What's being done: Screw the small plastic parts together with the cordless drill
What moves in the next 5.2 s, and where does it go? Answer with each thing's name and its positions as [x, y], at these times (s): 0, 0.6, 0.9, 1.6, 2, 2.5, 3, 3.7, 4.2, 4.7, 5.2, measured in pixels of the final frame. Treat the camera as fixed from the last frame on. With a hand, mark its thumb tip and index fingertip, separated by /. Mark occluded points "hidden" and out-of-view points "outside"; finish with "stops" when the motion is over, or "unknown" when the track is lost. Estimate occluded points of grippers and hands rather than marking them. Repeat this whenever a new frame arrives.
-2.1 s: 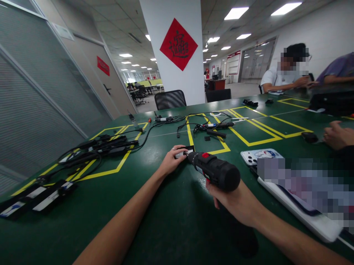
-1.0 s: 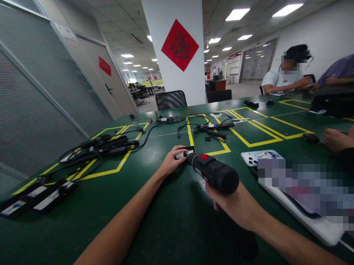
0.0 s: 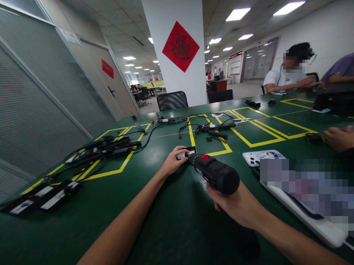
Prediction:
right hand: [212, 191]/[205, 181] [213, 190]/[206, 178] [211, 190]/[204, 180] [211, 191]/[206, 187] [209, 188]/[209, 187] [209, 188]/[207, 183] [209, 188]/[208, 170] [209, 188]/[216, 205] [210, 189]/[214, 202] [210, 191]/[211, 196] [211, 191]/[208, 193]

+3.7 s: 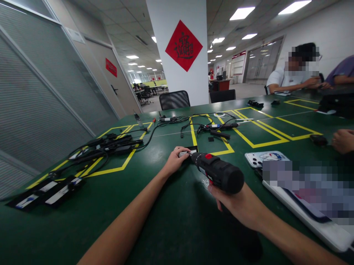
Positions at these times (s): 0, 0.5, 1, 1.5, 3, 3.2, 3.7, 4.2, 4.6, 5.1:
right hand: [212, 188]/[219, 205] [212, 189]/[216, 202] [212, 190]/[213, 195] [213, 190]/[210, 192] [211, 190]/[212, 188] [211, 188]/[212, 187] [211, 187]/[220, 204] [211, 187]/[219, 205] [211, 187]/[220, 206] [210, 188]/[216, 203]

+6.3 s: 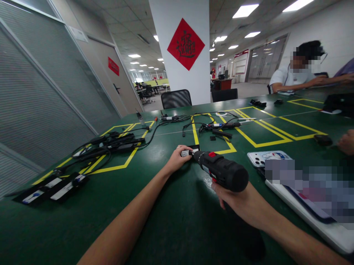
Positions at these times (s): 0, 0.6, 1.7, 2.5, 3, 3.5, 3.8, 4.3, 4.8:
right hand: [213, 186]/[222, 204] [214, 188]/[221, 197] [214, 185]/[215, 189] [215, 185]/[214, 170] [214, 186]/[216, 164] [213, 186]/[216, 167] [213, 186]/[217, 165] [213, 185]/[216, 165] [214, 186]/[214, 167]

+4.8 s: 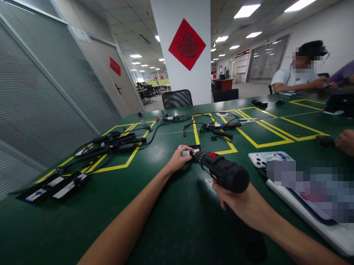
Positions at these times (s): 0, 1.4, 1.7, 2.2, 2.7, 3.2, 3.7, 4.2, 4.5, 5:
right hand: [215, 186]/[215, 167] [216, 184]/[222, 201] [216, 184]/[223, 202] [216, 184]/[223, 202] [215, 184]/[224, 202] [216, 184]/[222, 199] [215, 184]/[218, 193] [215, 184]/[224, 202] [216, 185]/[217, 176] [216, 185]/[215, 176]

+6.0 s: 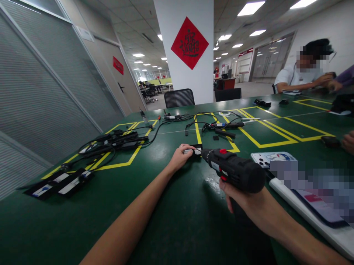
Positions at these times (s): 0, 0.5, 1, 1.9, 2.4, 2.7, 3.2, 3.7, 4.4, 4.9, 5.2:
black and red cordless drill: [240, 174] [234, 177] [232, 178] [229, 180] [227, 181] [229, 179] [233, 174] [237, 171] [235, 172] [233, 174] [232, 175]
right hand: [224, 184]/[222, 195] [220, 190]/[223, 203] [218, 189]/[226, 209] [217, 191]/[219, 202] [220, 192]/[213, 172] [218, 192]/[213, 180] [219, 185]/[224, 201] [222, 181]/[222, 186] [221, 186]/[231, 206] [222, 187]/[231, 207] [219, 187]/[225, 201]

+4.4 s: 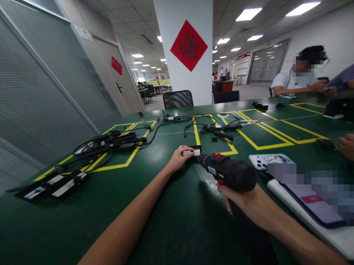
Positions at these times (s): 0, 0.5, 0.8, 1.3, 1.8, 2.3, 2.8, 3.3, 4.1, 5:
right hand: [220, 188]/[231, 209] [221, 190]/[230, 210] [219, 190]/[224, 204] [220, 190]/[225, 202] [219, 190]/[220, 194] [218, 189]/[224, 203] [219, 183]/[218, 192] [218, 184]/[221, 195] [218, 186]/[219, 191] [218, 187]/[219, 192]

